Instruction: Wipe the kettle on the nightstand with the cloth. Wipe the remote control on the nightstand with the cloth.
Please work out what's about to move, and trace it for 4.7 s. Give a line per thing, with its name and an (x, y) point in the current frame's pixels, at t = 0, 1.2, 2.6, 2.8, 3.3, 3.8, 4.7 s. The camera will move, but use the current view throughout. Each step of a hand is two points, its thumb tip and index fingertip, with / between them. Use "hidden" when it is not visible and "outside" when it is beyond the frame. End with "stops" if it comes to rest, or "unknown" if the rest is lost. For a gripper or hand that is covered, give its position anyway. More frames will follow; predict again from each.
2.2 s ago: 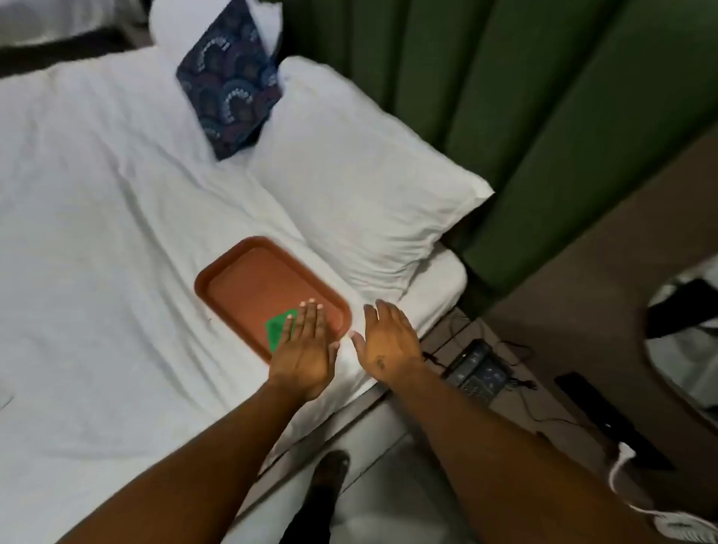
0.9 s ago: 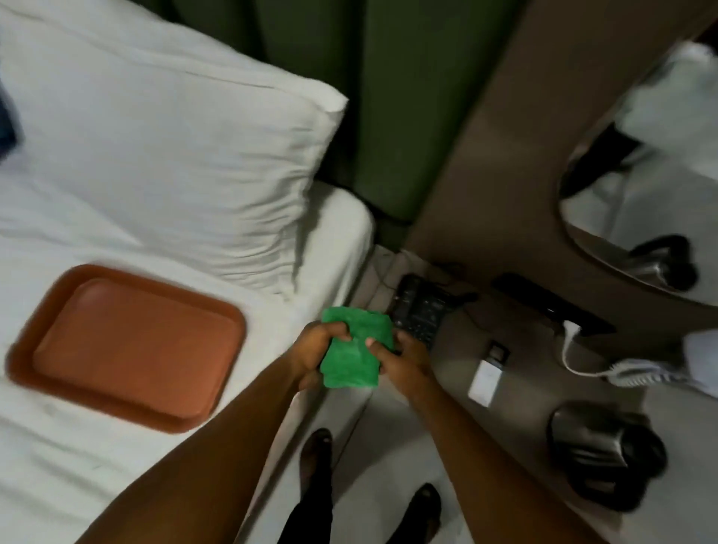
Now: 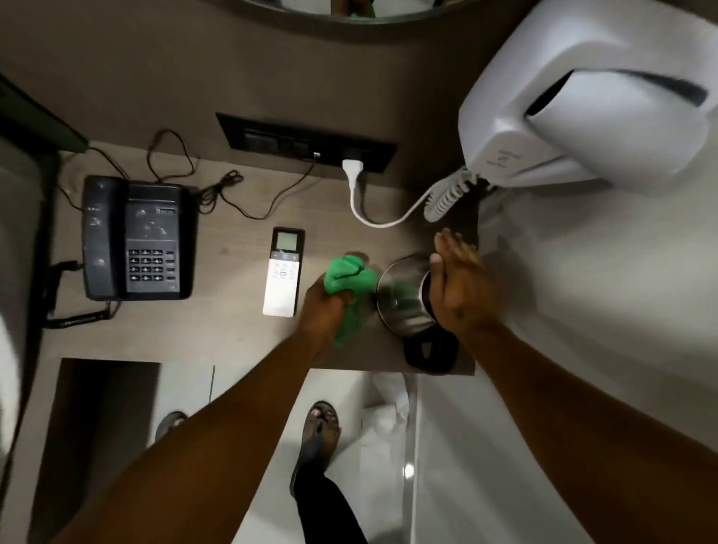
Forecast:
green cloth: (351, 287) (400, 325) (392, 285) (407, 300) (390, 291) (289, 304) (260, 241)
left hand: (350, 301)/(352, 276) (382, 310)/(388, 299) (394, 264)/(402, 254) (404, 299)/(406, 278) (401, 302)/(394, 273) (271, 303)/(296, 277) (295, 308)/(269, 301)
right hand: (435, 254)/(441, 235) (441, 255)/(440, 235) (441, 255)/(440, 235) (441, 257)/(439, 235) (443, 256)/(441, 236) (341, 290)/(372, 256) (282, 270)/(276, 244)

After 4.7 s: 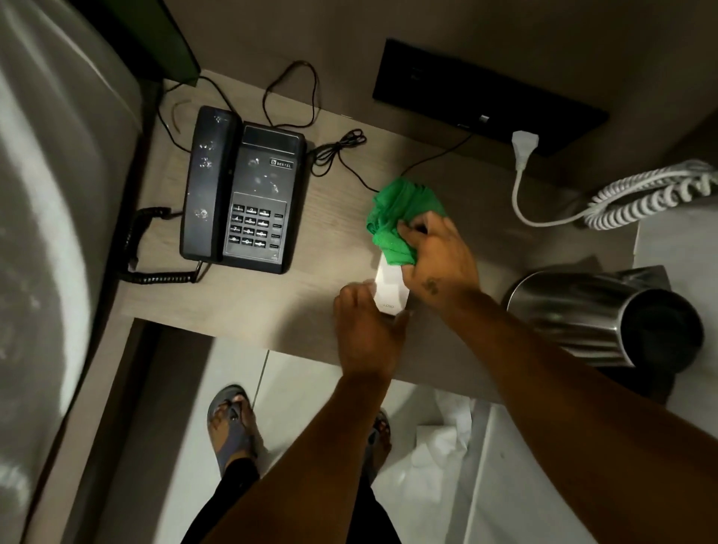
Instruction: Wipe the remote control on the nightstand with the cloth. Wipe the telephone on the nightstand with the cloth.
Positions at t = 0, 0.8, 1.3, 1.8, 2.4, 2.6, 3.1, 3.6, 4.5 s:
green cloth: (401, 218) (398, 196) (398, 198) (404, 262) (252, 145) (249, 165) (255, 141) (263, 110) (259, 215)
left hand: (409, 307)/(376, 292) (408, 311)/(375, 295) (408, 309)/(374, 294) (400, 310)/(359, 282) (286, 256)/(179, 227) (272, 248)/(182, 227) (278, 259)/(184, 228) (282, 262)/(183, 228) (276, 258)/(184, 228)
right hand: (404, 258)/(400, 225) (415, 233)/(403, 208) (411, 233)/(398, 209) (400, 279)/(399, 252) (261, 198)/(260, 151) (266, 222)/(250, 185) (273, 184)/(261, 165) (279, 164)/(275, 139) (281, 258)/(257, 217)

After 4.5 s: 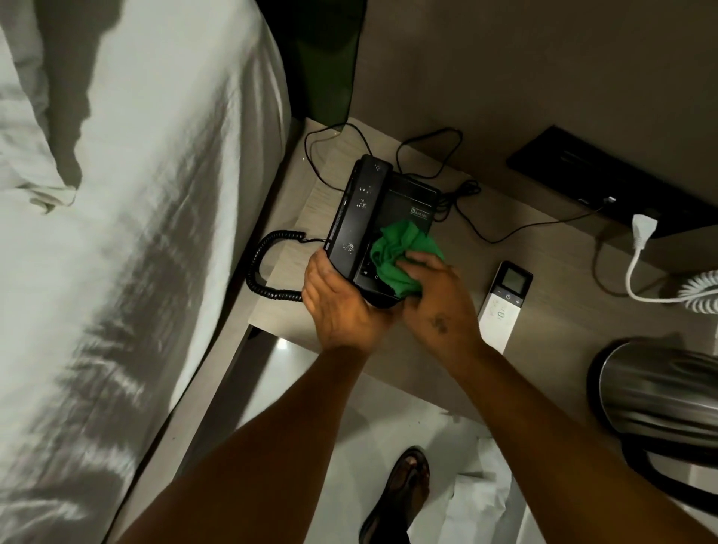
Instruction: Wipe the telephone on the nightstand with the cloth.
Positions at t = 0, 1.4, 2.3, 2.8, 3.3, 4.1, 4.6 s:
green cloth: (402, 255) (356, 162) (348, 203) (341, 233) (343, 239) (324, 304) (331, 318)
left hand: (406, 295)/(321, 253) (350, 286)/(322, 264) (349, 285)/(324, 263) (341, 291)/(332, 277) (349, 157)/(356, 134) (406, 180)/(427, 177) (405, 178)/(424, 176)
right hand: (415, 296)/(399, 256) (372, 204)/(357, 171) (373, 230)/(349, 196) (346, 282)/(331, 245) (349, 283)/(330, 246) (327, 343)/(317, 287) (349, 351)/(339, 308)

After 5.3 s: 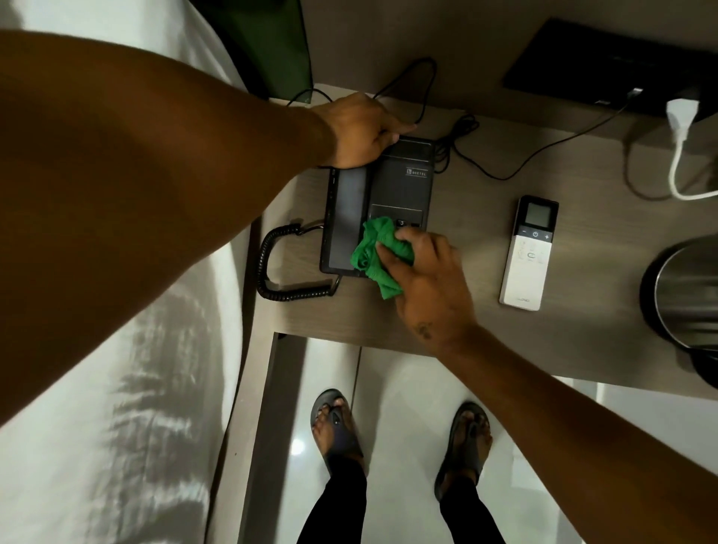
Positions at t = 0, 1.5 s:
green cloth: (380, 255) (412, 232)
left hand: (393, 133)/(409, 123) (353, 128)/(378, 158)
right hand: (394, 288)/(386, 245) (423, 219)/(424, 203)

